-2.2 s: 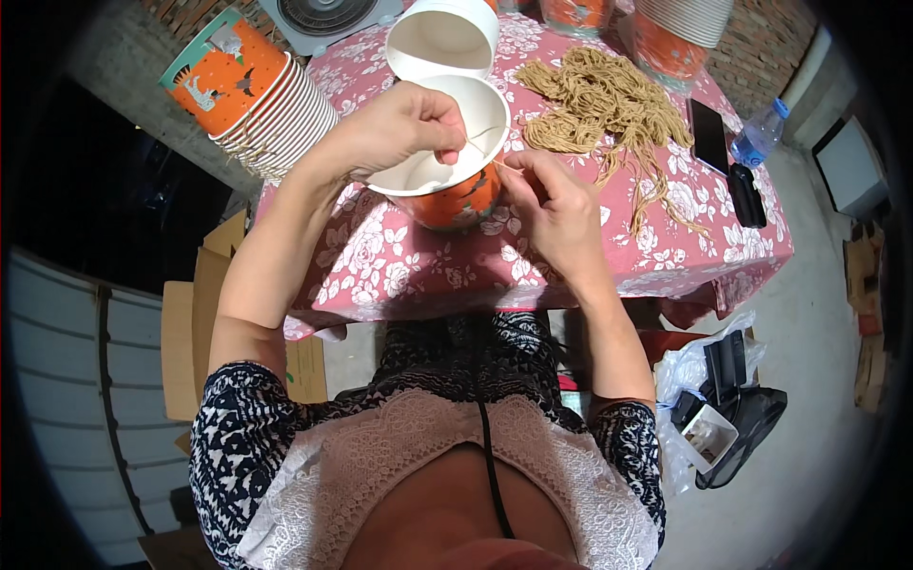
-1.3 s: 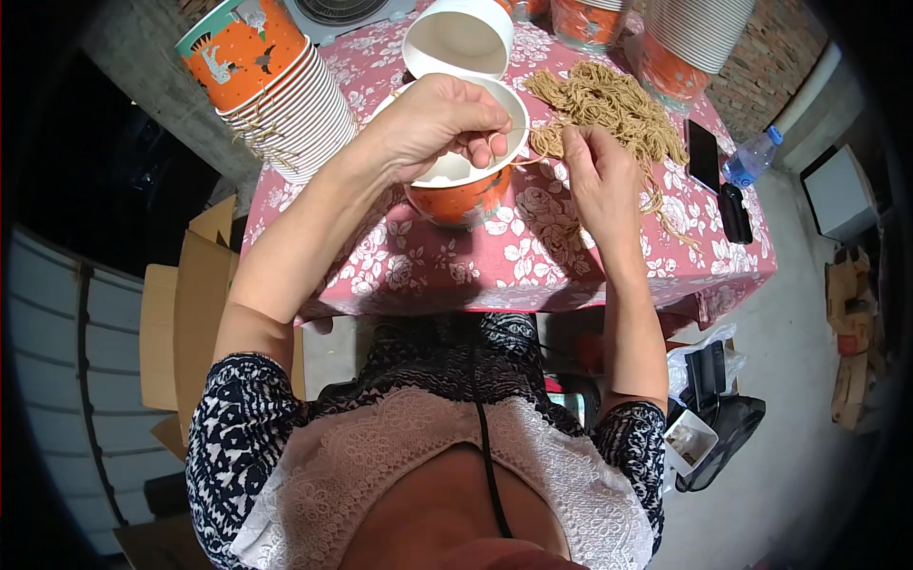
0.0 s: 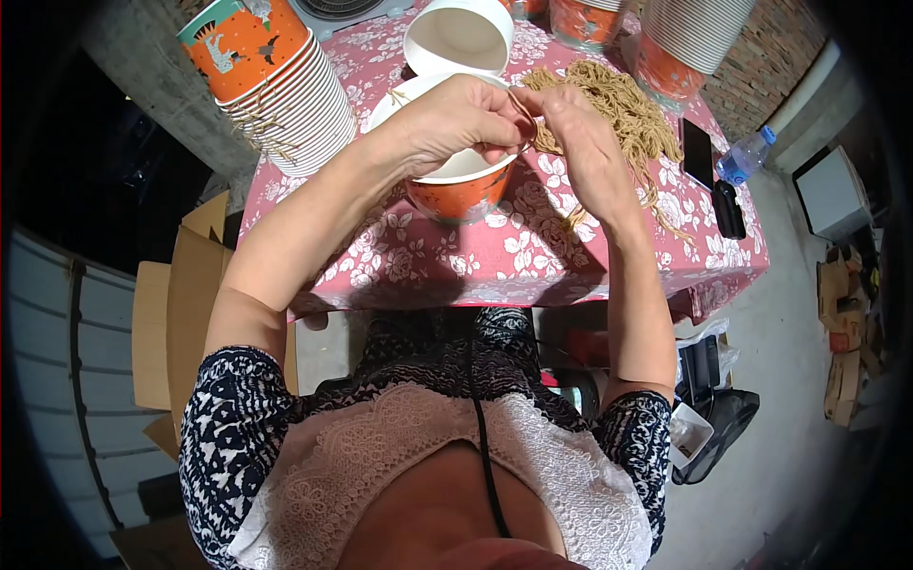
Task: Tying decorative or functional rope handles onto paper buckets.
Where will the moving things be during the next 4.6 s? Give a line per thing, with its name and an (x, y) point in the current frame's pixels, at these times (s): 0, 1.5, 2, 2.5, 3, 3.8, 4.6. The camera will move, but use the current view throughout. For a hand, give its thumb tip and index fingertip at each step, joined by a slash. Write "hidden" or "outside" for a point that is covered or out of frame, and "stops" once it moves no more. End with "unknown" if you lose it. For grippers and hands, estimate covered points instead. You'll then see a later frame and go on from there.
piece of tan twine: (525, 114) (530, 139) (527, 112) (525, 134) (524, 143) (517, 149) (517, 150)
left hand: (520, 135)/(521, 138) (535, 122)/(525, 129) (524, 106)/(532, 108) (511, 118)/(519, 123) (517, 140)/(513, 143) (511, 138)/(502, 145) (508, 145)/(509, 147)
right hand: (551, 101)/(523, 104) (532, 157)/(530, 161) (524, 140)/(533, 156) (536, 141)/(541, 150) (533, 142)/(532, 143) (527, 151)/(520, 153) unknown

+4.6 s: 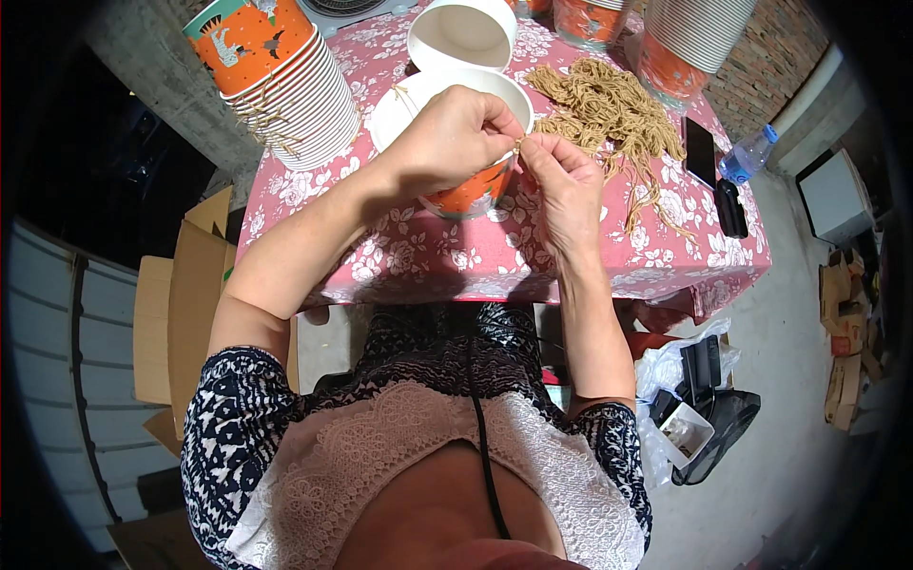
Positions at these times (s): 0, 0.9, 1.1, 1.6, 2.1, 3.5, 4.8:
piece of tan twine: (519, 145) (519, 136) (518, 147) (519, 153) (522, 155) (535, 153) (543, 161)
left hand: (510, 140)/(511, 142) (506, 140)/(495, 151) (508, 142)/(501, 152) (519, 140)/(499, 155) (518, 144)/(502, 156) (517, 158)/(520, 146) (525, 159)/(526, 155)

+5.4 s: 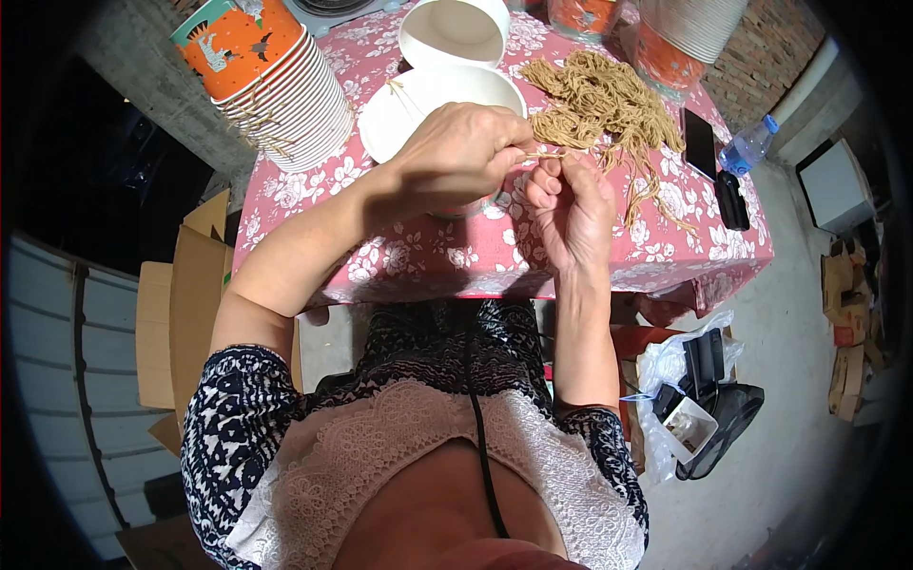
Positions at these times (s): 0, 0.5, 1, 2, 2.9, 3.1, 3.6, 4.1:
orange printed paper bucket: (447, 140) (447, 140) (450, 150) (434, 161) (422, 221) (404, 234) (338, 214) (152, 156)
piece of tan twine: (544, 155) (518, 144) (498, 145) (464, 85) (346, 278) (346, 278) (346, 278) hidden
left hand: (516, 149)/(517, 145) (489, 130)/(523, 106) (467, 153)/(499, 149) (478, 21)/(463, 45) (308, 149)/(305, 113) (304, 215)/(288, 211) (283, 266)/(247, 251) (130, 146)/(124, 144)
right hand: (571, 151)/(564, 165) (560, 129)/(543, 132) (564, 122)/(550, 120) (506, 142)/(512, 140) (497, 211)/(495, 210) (476, 221)/(469, 218) (401, 206)/(392, 208) (523, 174)/(512, 160)

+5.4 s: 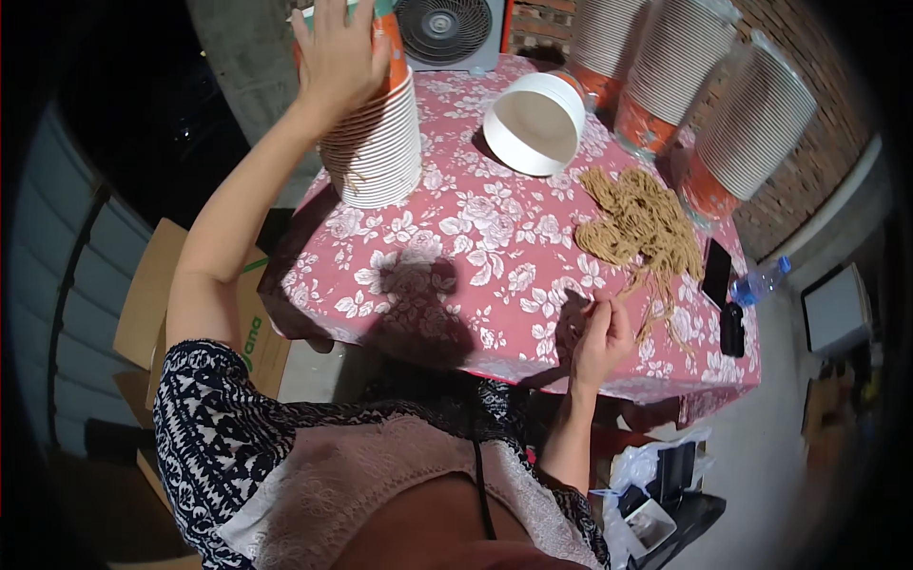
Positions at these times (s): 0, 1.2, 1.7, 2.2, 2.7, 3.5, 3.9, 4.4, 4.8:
orange printed paper bucket: (357, 50) (333, 79) stops
orange printed paper bucket: (534, 128) (527, 136) (529, 165) (527, 200) (526, 216) (491, 226) stops
piece of tan twine: hidden hidden hidden hidden hidden hidden hidden (659, 290) (661, 310)
left hand: (392, 35)/(386, 3) (487, 110)/(488, 103) (484, 128)/(483, 122) (477, 177)/(483, 189) (488, 216)/(506, 187) (460, 258)/(462, 257) (432, 295)/(435, 301) (439, 293)/(438, 305) (440, 294)/(439, 308)
right hand: (606, 303)/(596, 294) (591, 305)/(580, 302) (601, 296)/(588, 293) (607, 297)/(596, 293) (626, 307)/(616, 299) (660, 358)/(662, 358) (681, 347)/(682, 347) (661, 285)/(665, 280) (665, 293)/(665, 300)

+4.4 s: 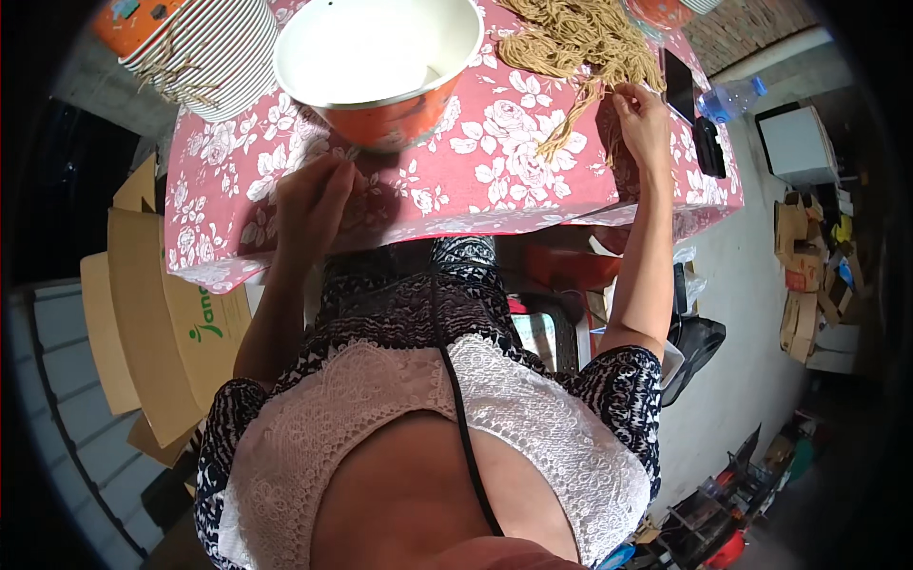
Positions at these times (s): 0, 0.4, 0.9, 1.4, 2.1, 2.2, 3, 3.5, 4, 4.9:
piece of tan twine: (616, 103) (625, 125) (529, 162) (487, 216) (445, 213) (443, 208) (456, 102) (451, 93) (447, 91) (466, 112)
left hand: (348, 165)/(353, 179) (351, 165)/(356, 181) (426, 192)/(439, 159) (463, 227)/(471, 228) (432, 217)/(431, 212) (422, 210)/(423, 205) (329, 128)/(337, 127) (327, 83)/(335, 77) (437, 81)/(420, 83) (459, 55)/(461, 59)
right hand: (618, 97)/(621, 91) (626, 105)/(627, 113) (544, 161)/(529, 171) (521, 197)/(504, 203) (458, 220)/(460, 210) (454, 217)/(456, 211) (471, 118)/(477, 130) (462, 109)/(471, 123) (452, 100)/(461, 104) (502, 164)/(506, 140)

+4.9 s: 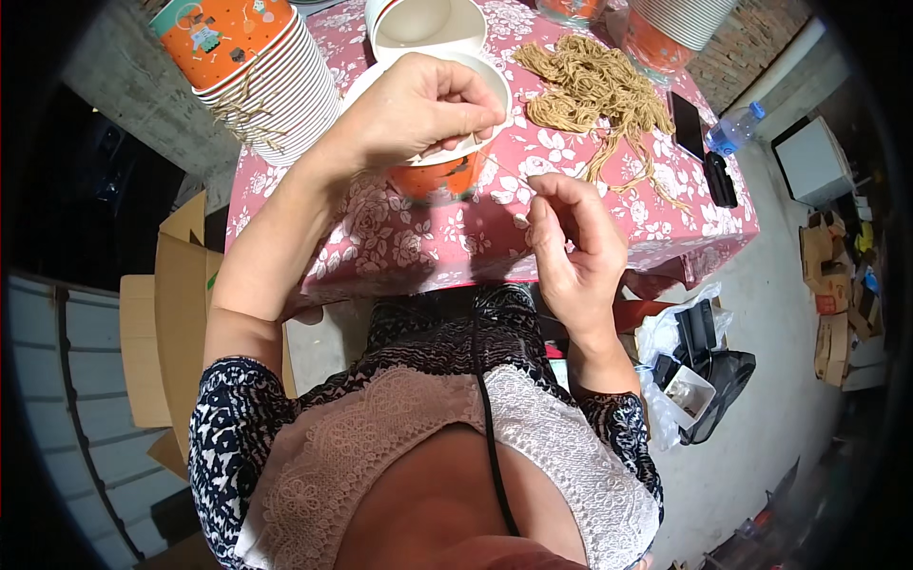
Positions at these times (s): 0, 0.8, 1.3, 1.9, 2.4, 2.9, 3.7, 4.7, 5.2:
piece of tan twine: (502, 167) (522, 119) (519, 120) (514, 136) (506, 145) (487, 168) (484, 173) (482, 156) (489, 156)
left hand: (495, 120)/(496, 123) (505, 135)/(501, 137) (511, 130)/(509, 129) (514, 128)/(513, 124) (514, 138)/(517, 134) (482, 203)/(473, 218) (468, 195)/(456, 202) (462, 136)/(457, 137) (487, 127)/(482, 129)
right hand: (533, 208)/(535, 188) (552, 144)/(537, 130) (517, 147)/(524, 141) (513, 171)/(520, 169) (511, 142)/(497, 159) (503, 155)/(487, 170) (499, 164)/(492, 171) (490, 161)/(493, 164) (496, 160)/(503, 155)

